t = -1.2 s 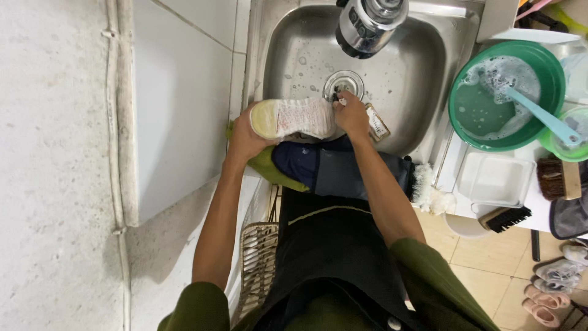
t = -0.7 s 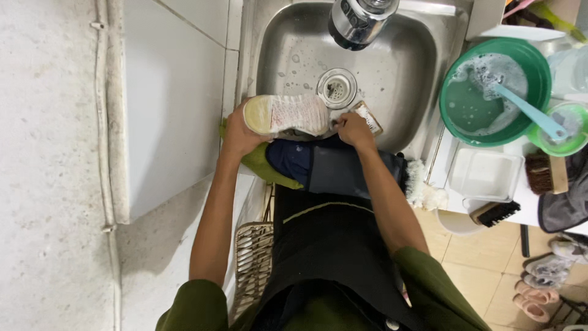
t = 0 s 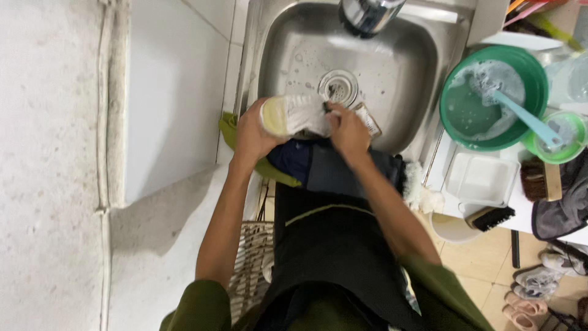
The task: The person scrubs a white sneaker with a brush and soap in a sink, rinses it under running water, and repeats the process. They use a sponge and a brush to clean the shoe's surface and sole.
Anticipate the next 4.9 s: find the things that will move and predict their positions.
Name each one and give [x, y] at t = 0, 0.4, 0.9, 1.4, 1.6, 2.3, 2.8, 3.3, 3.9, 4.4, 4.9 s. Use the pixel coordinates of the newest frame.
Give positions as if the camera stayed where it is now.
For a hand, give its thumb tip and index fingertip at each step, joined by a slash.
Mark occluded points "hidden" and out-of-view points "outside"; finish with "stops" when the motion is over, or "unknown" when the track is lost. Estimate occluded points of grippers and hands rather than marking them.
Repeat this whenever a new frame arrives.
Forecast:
small black-handled brush: [329, 109] [330, 102] [315, 105] [298, 121] [298, 119] [306, 115] [301, 119] [329, 97] [334, 109] [308, 122] [342, 122]
left hand: [294, 136]/[274, 97] [296, 137]/[278, 100] [294, 140]/[284, 100] [296, 138]/[294, 99] [300, 145]/[296, 103] [297, 139]/[284, 101] [294, 135]/[277, 100] [293, 135]/[274, 101] [292, 134]/[271, 100] stops
right hand: [330, 115]/[329, 109] [331, 109]/[326, 102] [316, 112]/[311, 114] [296, 124]/[295, 117] [309, 127]/[303, 123] [318, 120]/[306, 112] [303, 129]/[299, 118] [327, 102]/[325, 92] [336, 114]/[334, 108] [312, 128]/[309, 118] [340, 126]/[341, 121]

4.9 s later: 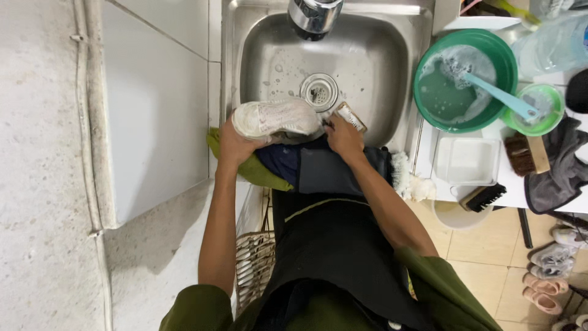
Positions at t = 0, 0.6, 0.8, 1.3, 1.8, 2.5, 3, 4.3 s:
white sneaker: [276, 120] [282, 117] [282, 123] [282, 122] [289, 123] [305, 90] [318, 122] [338, 138]
small black-handled brush: [327, 123] [270, 131] [315, 93] [324, 111] [330, 106] [342, 76] [338, 98] [358, 125]
left hand: [273, 140]/[250, 110] [283, 142]/[259, 110] [281, 143]/[260, 112] [279, 144]/[258, 111] [286, 146]/[269, 113] [296, 153]/[267, 60] [326, 162]/[324, 93] [348, 173]/[349, 105]
right hand: [325, 127]/[326, 122] [272, 136]/[274, 133] [317, 101]/[315, 93] [323, 113]/[323, 109] [326, 107]/[328, 109] [300, 125]/[332, 70] [353, 76]/[351, 108] [383, 99]/[382, 124]

